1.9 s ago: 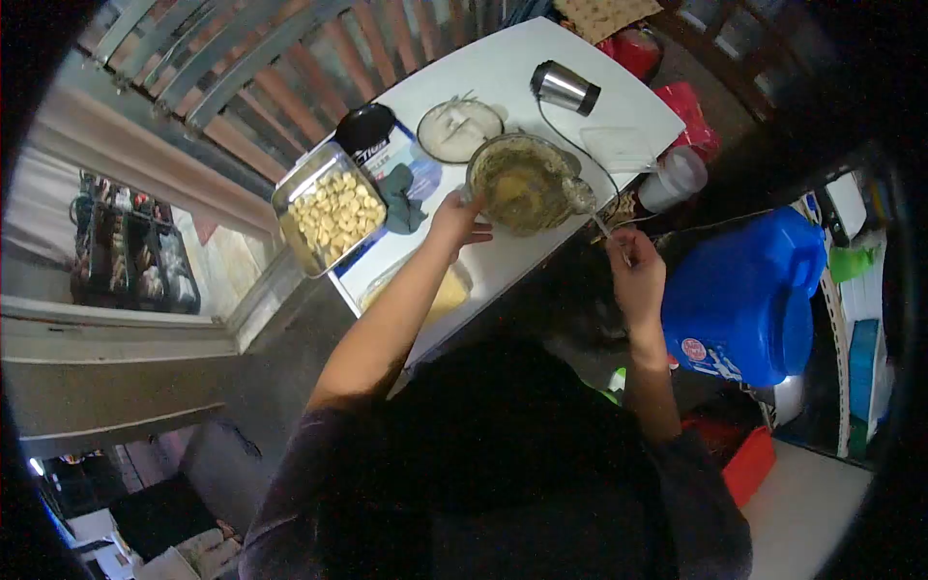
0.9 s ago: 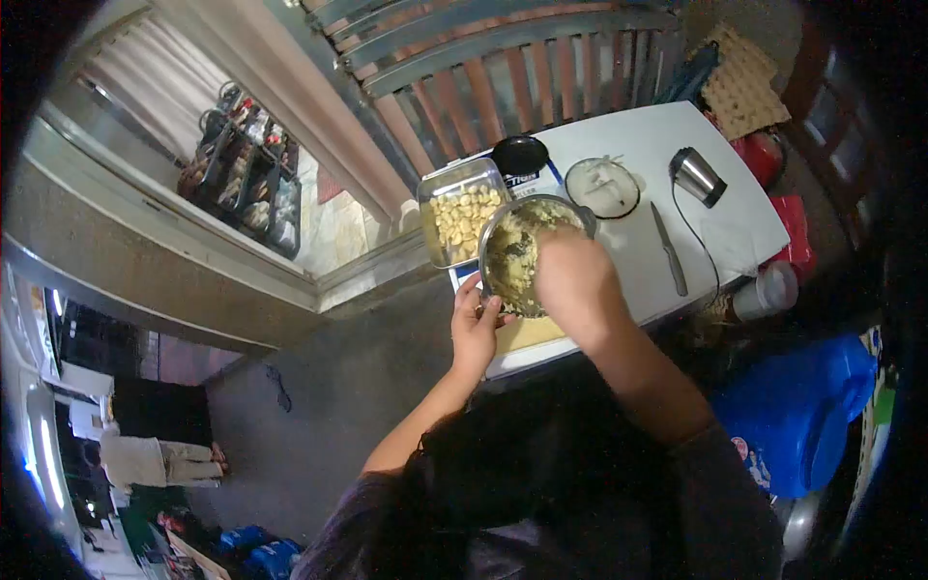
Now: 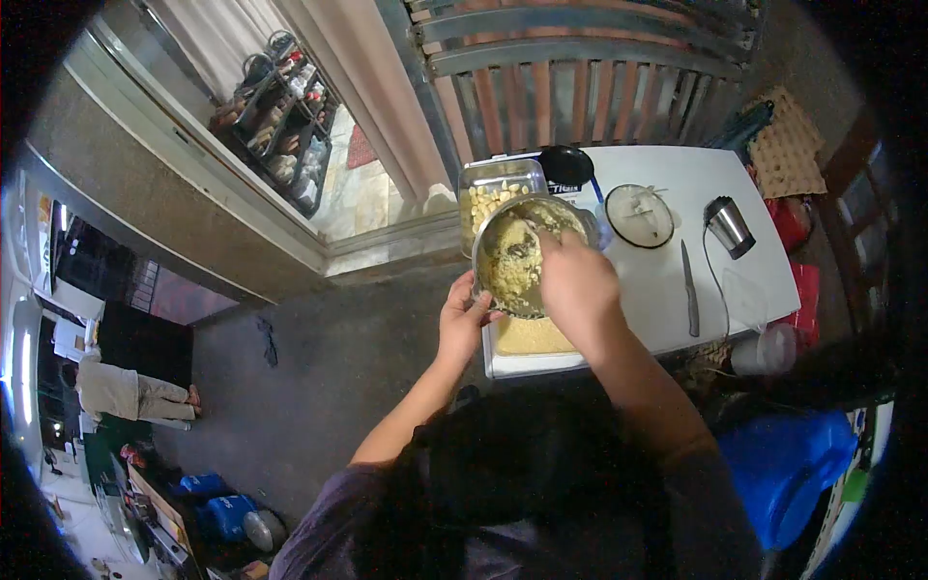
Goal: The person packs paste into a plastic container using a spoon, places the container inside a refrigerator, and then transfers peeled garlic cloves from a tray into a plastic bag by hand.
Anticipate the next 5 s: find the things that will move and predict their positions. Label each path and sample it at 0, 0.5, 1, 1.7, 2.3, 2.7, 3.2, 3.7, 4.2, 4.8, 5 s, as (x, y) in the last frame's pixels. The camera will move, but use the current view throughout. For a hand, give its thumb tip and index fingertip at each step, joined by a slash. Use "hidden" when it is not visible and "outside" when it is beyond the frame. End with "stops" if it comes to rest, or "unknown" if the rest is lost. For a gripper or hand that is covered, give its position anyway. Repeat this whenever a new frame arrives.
stainless steel chopper bowl: (532, 254) (525, 253) (529, 253) (521, 246) (508, 243) (507, 243) (506, 244) (507, 245) (518, 250) (563, 253) (566, 252)
metal spoon: (532, 229) (531, 233) (542, 230) (533, 217) (525, 251) (530, 228) (521, 226) (493, 255) (541, 262) (551, 284) (559, 294)
left hand: (488, 294)/(488, 276) (479, 293)/(484, 284) (482, 294)/(481, 274) (478, 288)/(481, 292) (468, 290)/(470, 286) (470, 291)/(472, 287) (468, 291)/(468, 290) (468, 292)/(468, 301) (481, 300)/(481, 311) (514, 299)/(517, 301) (516, 297)/(514, 306)
right hand: (552, 261)/(555, 246) (557, 265)/(547, 245) (567, 250)/(551, 233) (564, 251)/(549, 226) (562, 270)/(547, 252) (564, 252)/(547, 235) (559, 246)/(542, 232) (534, 272)/(515, 258) (566, 290)/(558, 271) (572, 315)/(565, 296) (589, 332)/(578, 309)

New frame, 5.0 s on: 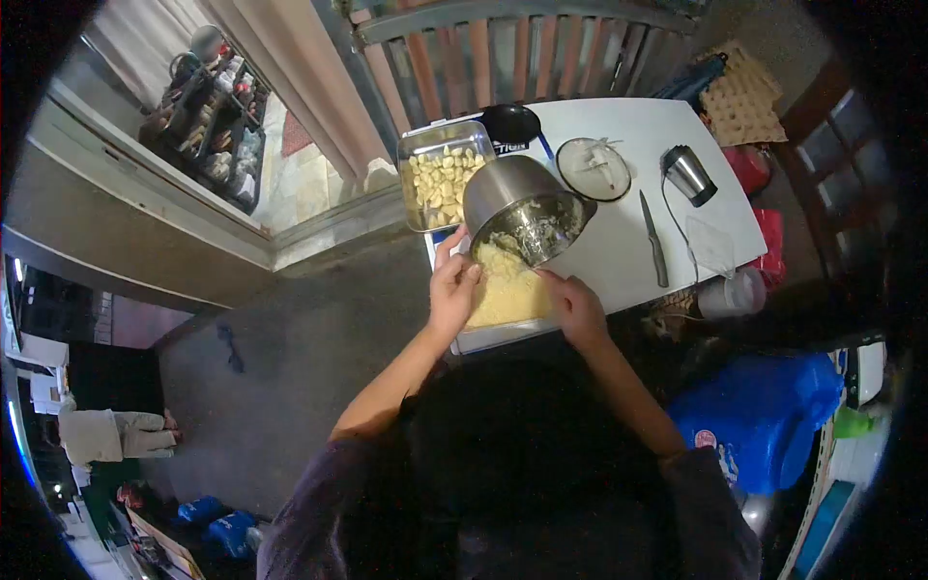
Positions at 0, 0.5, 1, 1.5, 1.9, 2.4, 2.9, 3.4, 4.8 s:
stainless steel chopper bowl: (522, 213) (523, 214) (510, 206) (499, 197) (498, 197) (501, 202) (510, 206) (499, 199) (473, 195)
metal spoon: (519, 258) (528, 251) (521, 213) (528, 202) (510, 224) (520, 263) (516, 258) (530, 263) (544, 227)
left hand: (474, 267)/(472, 277) (477, 268)/(474, 271) (465, 255)/(466, 238) (460, 255)/(462, 258) (459, 254)/(463, 247) (458, 256)/(456, 266) (466, 269)/(462, 275) (459, 259)/(452, 275) (450, 244)/(440, 253)
right hand: (557, 295)/(542, 272) (560, 286)/(547, 262) (558, 258)/(544, 225) (556, 245)/(546, 215) (542, 267)/(529, 235) (556, 296)/(544, 269) (553, 285)/(541, 273) (570, 287)/(555, 267) (588, 267)/(568, 241)

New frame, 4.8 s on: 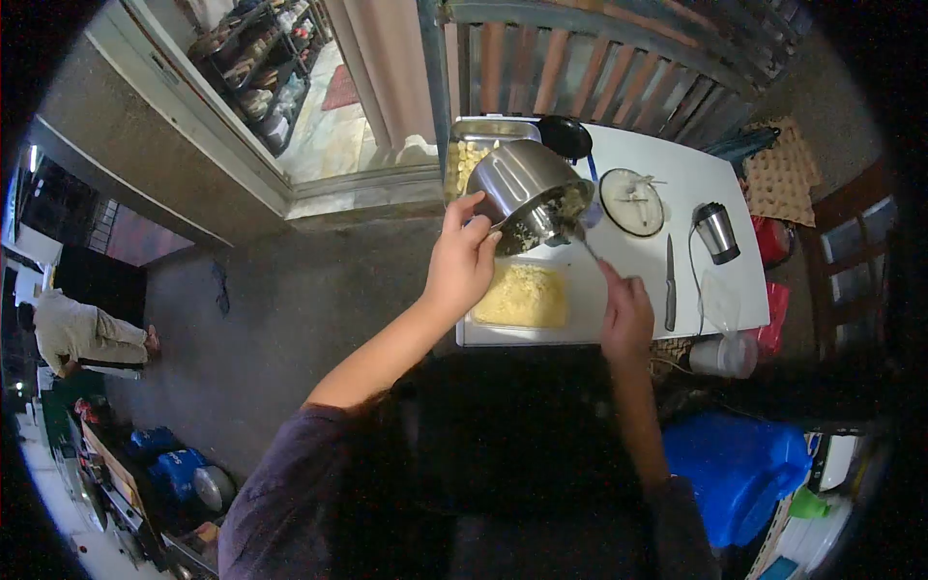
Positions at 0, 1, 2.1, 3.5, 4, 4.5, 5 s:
stainless steel chopper bowl: (529, 194) (496, 247) (390, 180) (307, 210) (404, 228) (539, 235) (565, 237)
metal spoon: (584, 244) (571, 268) hidden (338, 229) (436, 241) (572, 235) (536, 281)
left hand: (494, 235)/(483, 241) (475, 308)/(476, 300) (371, 232)/(378, 222) (294, 264)/(300, 258) (369, 282)/(375, 281) (486, 295)/(485, 290) (516, 295)/(512, 304)
right hand: (615, 292)/(604, 263) (591, 306)/(582, 277) (589, 334)/(588, 311) (369, 255)/(355, 233) (477, 284)/(456, 252) (597, 281)/(587, 249) (551, 296)/(538, 275)

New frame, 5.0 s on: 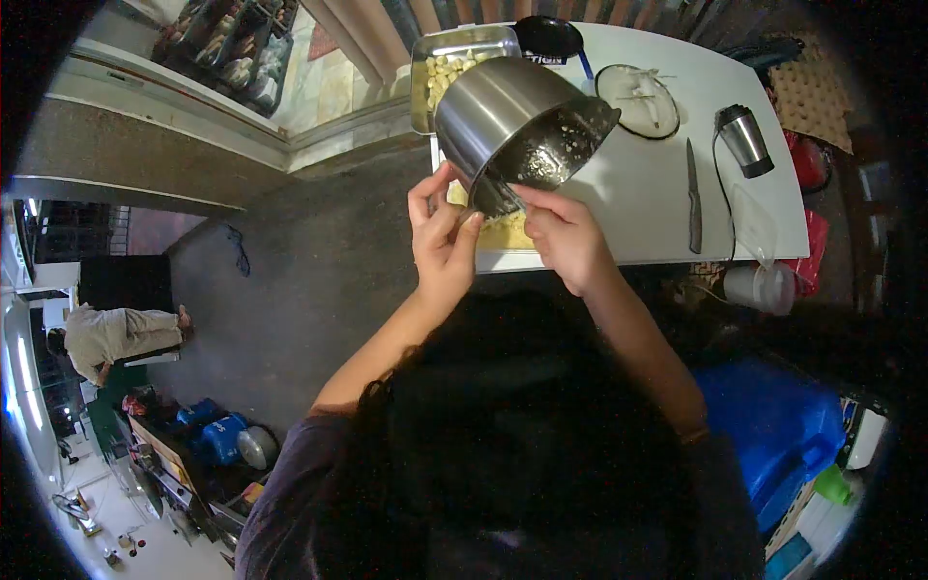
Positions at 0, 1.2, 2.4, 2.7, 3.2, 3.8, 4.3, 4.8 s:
stainless steel chopper bowl: (519, 132) (648, 181) stops
metal spoon: (508, 194) (546, 232) (491, 208) (499, 234) (487, 208) (475, 214) (482, 203) (474, 222)
left hand: (478, 213)/(473, 225) (597, 159)/(599, 159) (468, 265)/(443, 166) (474, 256)/(448, 169) (478, 257)/(456, 177) (478, 258)/(454, 178) (478, 260)/(453, 180) (478, 255)/(461, 177)
right hand: (527, 211)/(511, 187) (576, 284)/(565, 254) (524, 242)/(512, 221) (549, 255)/(525, 236) (521, 225)/(508, 210) (514, 239)/(501, 222) (511, 229)/(500, 211) (508, 235)/(497, 224)

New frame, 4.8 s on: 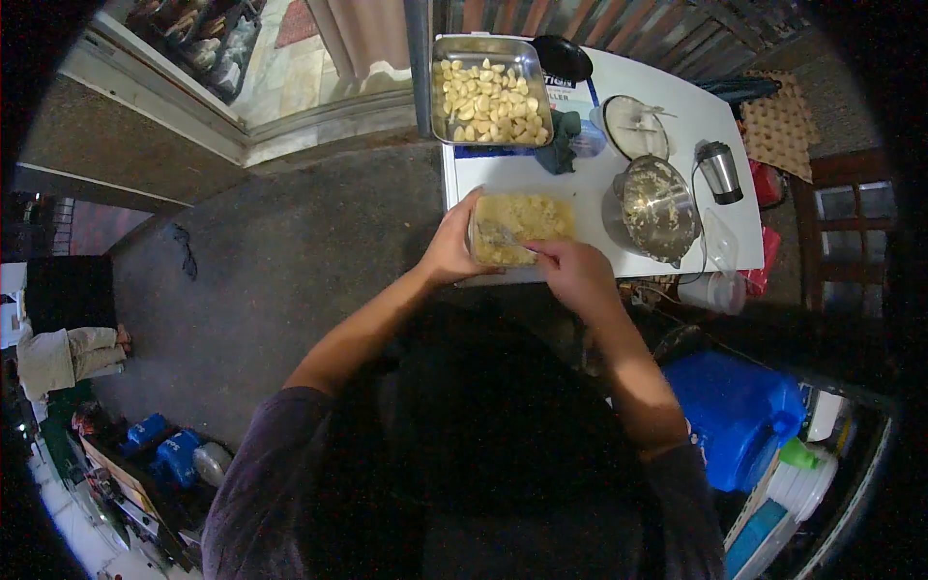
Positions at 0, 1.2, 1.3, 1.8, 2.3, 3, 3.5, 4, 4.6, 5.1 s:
metal spoon: (509, 239) (522, 239) (516, 251) (548, 234) (554, 240) (545, 228) (519, 232) (551, 230) (579, 223) (575, 227)
right hand: (545, 254)/(531, 242) (563, 255)/(550, 244) (559, 259)/(543, 248) (580, 266)/(564, 243) (578, 271)/(568, 247) (567, 270)/(560, 247) (541, 273)/(534, 246) (570, 271)/(563, 245) (603, 258)/(597, 242) (596, 251)/(590, 243)

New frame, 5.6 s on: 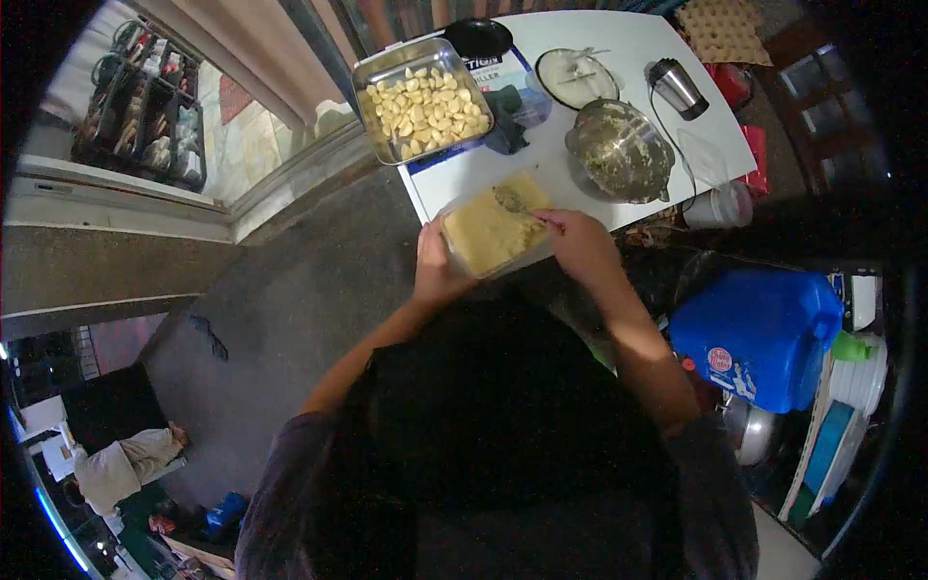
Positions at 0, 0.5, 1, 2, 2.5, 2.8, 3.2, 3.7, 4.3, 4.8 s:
metal spoon: (521, 207) (504, 209) (482, 230) (495, 243) (521, 230) (489, 240) (538, 196) (539, 205) (545, 250) (556, 232)
clear rectangular plastic container of garlic paste: (499, 223) (498, 225) (497, 224) (499, 223) (500, 227) (501, 229) (517, 231) (521, 233) (518, 234) (505, 224)
left hand: (484, 262)/(454, 213) (492, 266)/(459, 210) (492, 261)/(448, 212) (482, 263)/(460, 217) (451, 206)/(453, 208) (454, 211)/(454, 217) (470, 233)/(467, 240) (484, 199)/(489, 201) (490, 173)/(496, 178) (448, 193)/(455, 197)
right hand: (550, 224)/(541, 214) (541, 218)/(526, 211) (517, 229)/(500, 228) (543, 260)/(522, 247) (551, 256)/(540, 241) (529, 260)/(520, 251) (567, 215)/(557, 203) (563, 220)/(557, 210) (590, 262)/(567, 252) (604, 242)/(584, 233)

